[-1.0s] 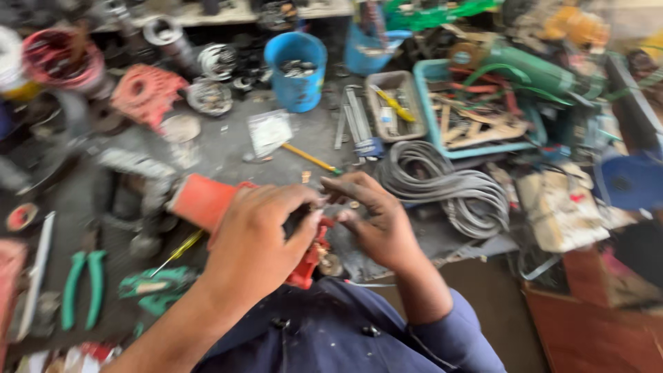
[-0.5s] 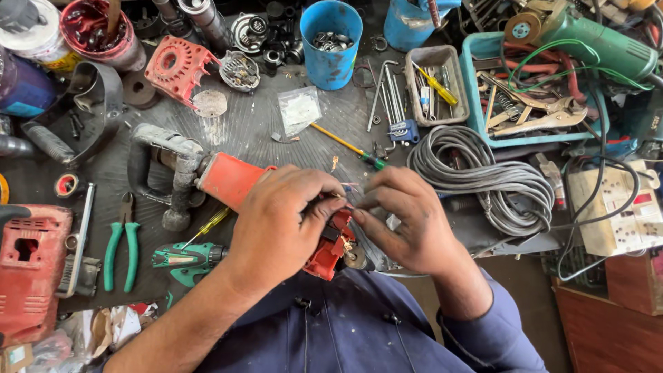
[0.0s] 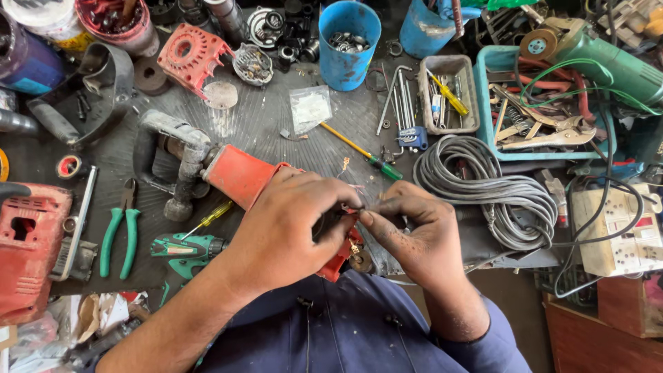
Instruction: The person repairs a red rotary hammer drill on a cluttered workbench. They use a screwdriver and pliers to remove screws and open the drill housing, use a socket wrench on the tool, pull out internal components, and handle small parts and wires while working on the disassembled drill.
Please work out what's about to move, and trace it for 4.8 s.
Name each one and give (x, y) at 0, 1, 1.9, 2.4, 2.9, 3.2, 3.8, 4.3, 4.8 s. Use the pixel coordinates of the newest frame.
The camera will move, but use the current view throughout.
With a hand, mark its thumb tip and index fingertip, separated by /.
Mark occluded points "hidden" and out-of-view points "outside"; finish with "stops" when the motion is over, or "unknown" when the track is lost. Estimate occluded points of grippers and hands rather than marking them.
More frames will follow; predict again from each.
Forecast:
thin black wire with brass terminal: (353, 210) (359, 188) (359, 202) (357, 202) (366, 205) (370, 202) (347, 198) (360, 202) hidden
small blue terminal sleeve: hidden hidden hidden (213, 120) (284, 113) (281, 116) hidden hidden hidden
left hand: (351, 225)/(350, 200) (347, 198)/(349, 196) (327, 193)/(330, 198) (204, 108)/(226, 97) (270, 104)/(278, 95) (278, 105)/(288, 92) (280, 101)/(307, 77) (355, 209)/(350, 197) (356, 208)/(348, 202)
right hand: (365, 220)/(369, 215) (363, 195)/(358, 191) (360, 205)/(359, 205) (370, 194)/(366, 194) (376, 206)/(375, 196) (389, 212)/(382, 191) (353, 206)/(361, 198) (369, 198)/(364, 203) (412, 184)/(406, 179)

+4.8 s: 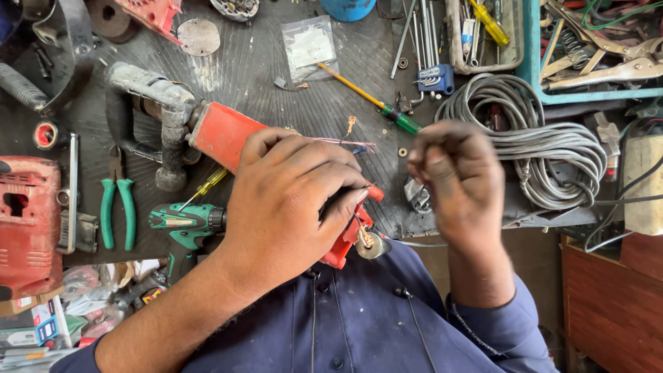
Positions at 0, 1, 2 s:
left hand: (362, 191)/(352, 185) (351, 207)/(348, 191) (363, 155)/(356, 147)
right hand: (435, 153)/(427, 147) (463, 156)/(482, 143) (379, 174)/(370, 175)

